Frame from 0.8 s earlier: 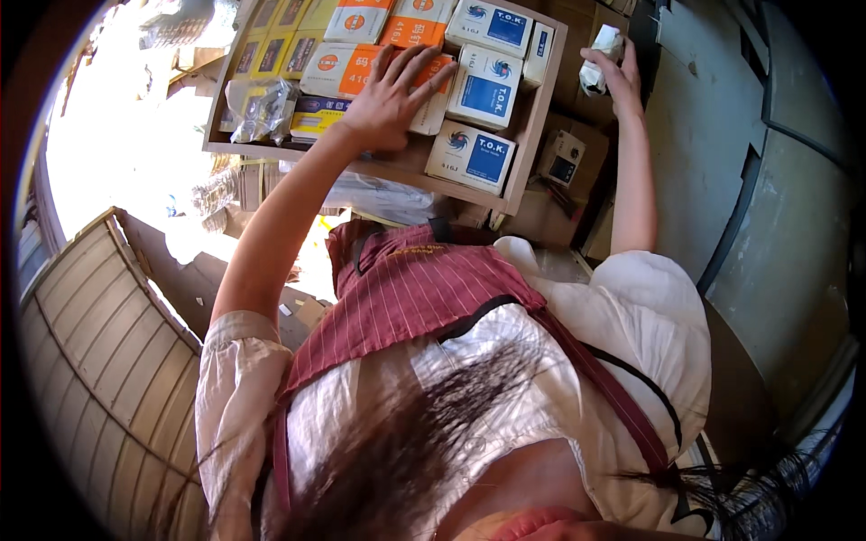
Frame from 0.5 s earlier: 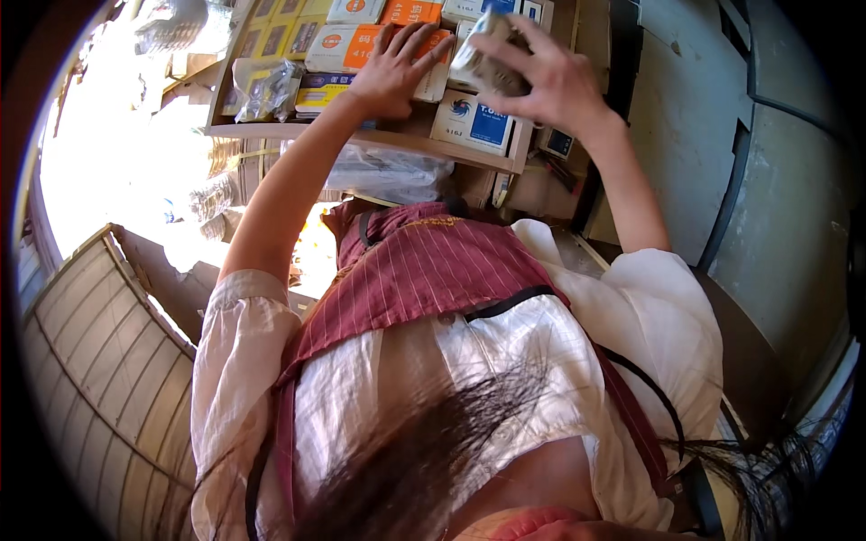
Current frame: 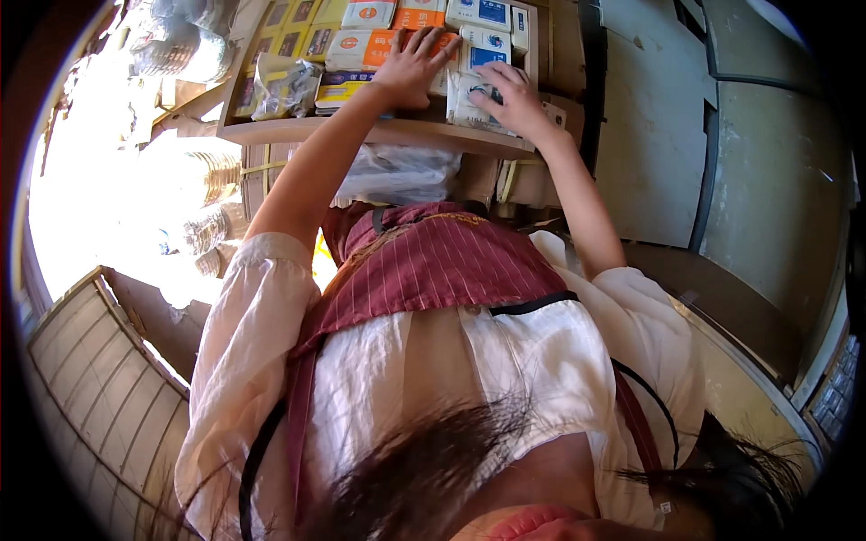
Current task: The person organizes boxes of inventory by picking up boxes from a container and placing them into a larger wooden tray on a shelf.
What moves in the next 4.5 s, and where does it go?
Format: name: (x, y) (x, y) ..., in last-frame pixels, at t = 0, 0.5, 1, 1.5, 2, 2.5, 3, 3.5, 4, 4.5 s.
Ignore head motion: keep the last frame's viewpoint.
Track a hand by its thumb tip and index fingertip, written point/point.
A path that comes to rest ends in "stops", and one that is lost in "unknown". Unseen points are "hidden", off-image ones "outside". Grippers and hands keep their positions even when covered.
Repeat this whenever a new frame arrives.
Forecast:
worn, stained white and blue T.O.K. box: (480, 104) (484, 99) (494, 93) (557, 26) (493, 70) (444, 105) (458, 99) (473, 100) stops
small white and blue box with loose flap: (553, 116) (553, 116) (553, 116) (553, 116) (553, 116) (535, 117) (559, 59) (454, 40) (471, 29) (469, 34)
left hand: (419, 87)/(460, 38) (451, 87)/(445, 79) (472, 77)/(481, 84) (532, 16)/(539, 21) (476, 58)/(480, 61) (417, 94)/(398, 97) (413, 68)/(416, 70) (366, 73)/(368, 69) (436, 33)/(441, 25) (440, 20)/(447, 9)
right hand: (477, 90)/(484, 61) (513, 92)/(516, 86) (524, 61)/(515, 77) (610, 55)/(630, 44) (621, 80)/(608, 71) (515, 124)/(539, 103) (543, 60)/(543, 18) (450, 42)/outside (492, 7)/(493, 1) (465, 16)/(472, 0)

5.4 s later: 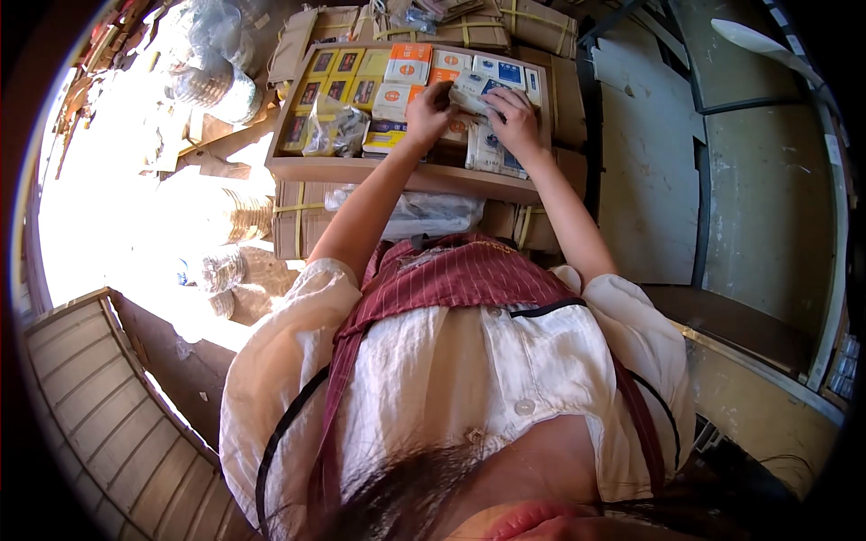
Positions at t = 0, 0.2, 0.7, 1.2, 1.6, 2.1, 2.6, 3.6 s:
small white and blue box with loose flap: (475, 95) (470, 98) (465, 99) (469, 96) (473, 100) (478, 86) (542, 121) (541, 117)
left hand: (455, 107)/(452, 86) (455, 105)/(451, 86) (440, 103)/(442, 82) (433, 100)/(434, 79) (461, 110)/(460, 93) (465, 88)/(465, 82) (430, 128)/(436, 122) (426, 135)/(433, 125)
right hand: (490, 109)/(486, 99) (486, 106)/(485, 95) (459, 120)/(447, 100) (466, 82)/(460, 70) (475, 123)/(468, 91) (489, 100)/(482, 80) (563, 109)/(549, 104) (546, 119)/(517, 110)

